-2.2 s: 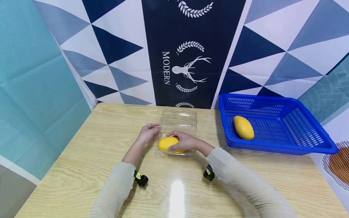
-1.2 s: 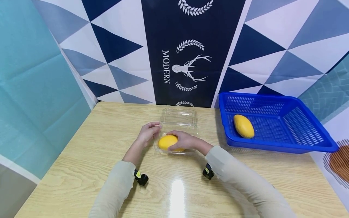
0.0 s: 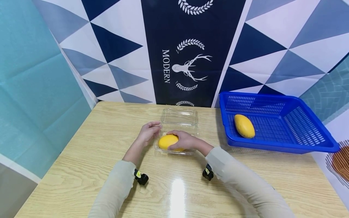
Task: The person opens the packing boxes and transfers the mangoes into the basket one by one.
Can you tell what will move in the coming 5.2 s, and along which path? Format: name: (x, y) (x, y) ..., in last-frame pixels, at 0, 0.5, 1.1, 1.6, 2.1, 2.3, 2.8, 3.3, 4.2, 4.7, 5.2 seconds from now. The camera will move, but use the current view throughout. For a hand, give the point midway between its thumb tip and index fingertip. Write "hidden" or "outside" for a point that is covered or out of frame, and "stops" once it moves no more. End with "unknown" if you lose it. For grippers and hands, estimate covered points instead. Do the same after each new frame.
yellow mango: (172, 144) (172, 144) (171, 144) (172, 142) (173, 142) (174, 141) (175, 138) (177, 136) (180, 133) (181, 131) (184, 128)
right hand: (173, 141) (172, 141) (172, 141) (173, 139) (174, 138) (174, 137) (176, 134) (178, 132) (182, 128) (183, 126) (186, 123)

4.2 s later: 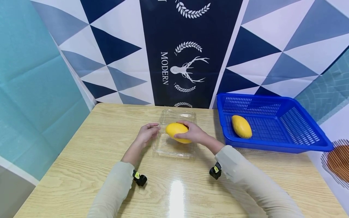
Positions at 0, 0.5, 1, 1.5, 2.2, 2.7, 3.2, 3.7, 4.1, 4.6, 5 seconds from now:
yellow mango: (179, 133) (180, 131) (182, 129) (186, 126) (191, 123) (195, 122) (199, 120) (203, 119) (204, 118) (208, 117) (210, 115)
right hand: (181, 129) (182, 126) (185, 124) (188, 121) (194, 118) (198, 116) (202, 115) (206, 113) (208, 112) (212, 110) (214, 109)

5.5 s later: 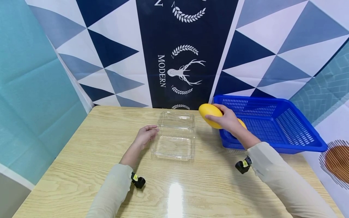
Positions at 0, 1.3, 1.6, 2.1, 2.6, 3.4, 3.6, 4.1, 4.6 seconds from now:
yellow mango: (212, 116) (220, 116) (222, 116) (224, 116) (227, 117) (231, 118) (232, 119) (234, 119) (235, 120)
right hand: (216, 109) (225, 109) (227, 109) (229, 109) (232, 109) (235, 110) (236, 111) (239, 111) (240, 112)

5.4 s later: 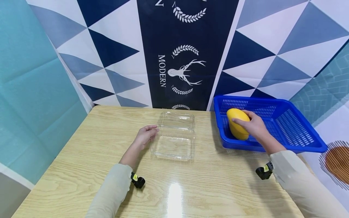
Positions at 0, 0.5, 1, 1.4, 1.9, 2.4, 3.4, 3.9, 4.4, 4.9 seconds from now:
yellow mango: (239, 121) (241, 122) (242, 123) (244, 123) (247, 123) (249, 123) (253, 122) (255, 123) (257, 123) (259, 123)
right hand: (244, 113) (245, 114) (247, 115) (249, 115) (252, 115) (254, 115) (258, 115) (261, 115) (262, 116) (264, 116)

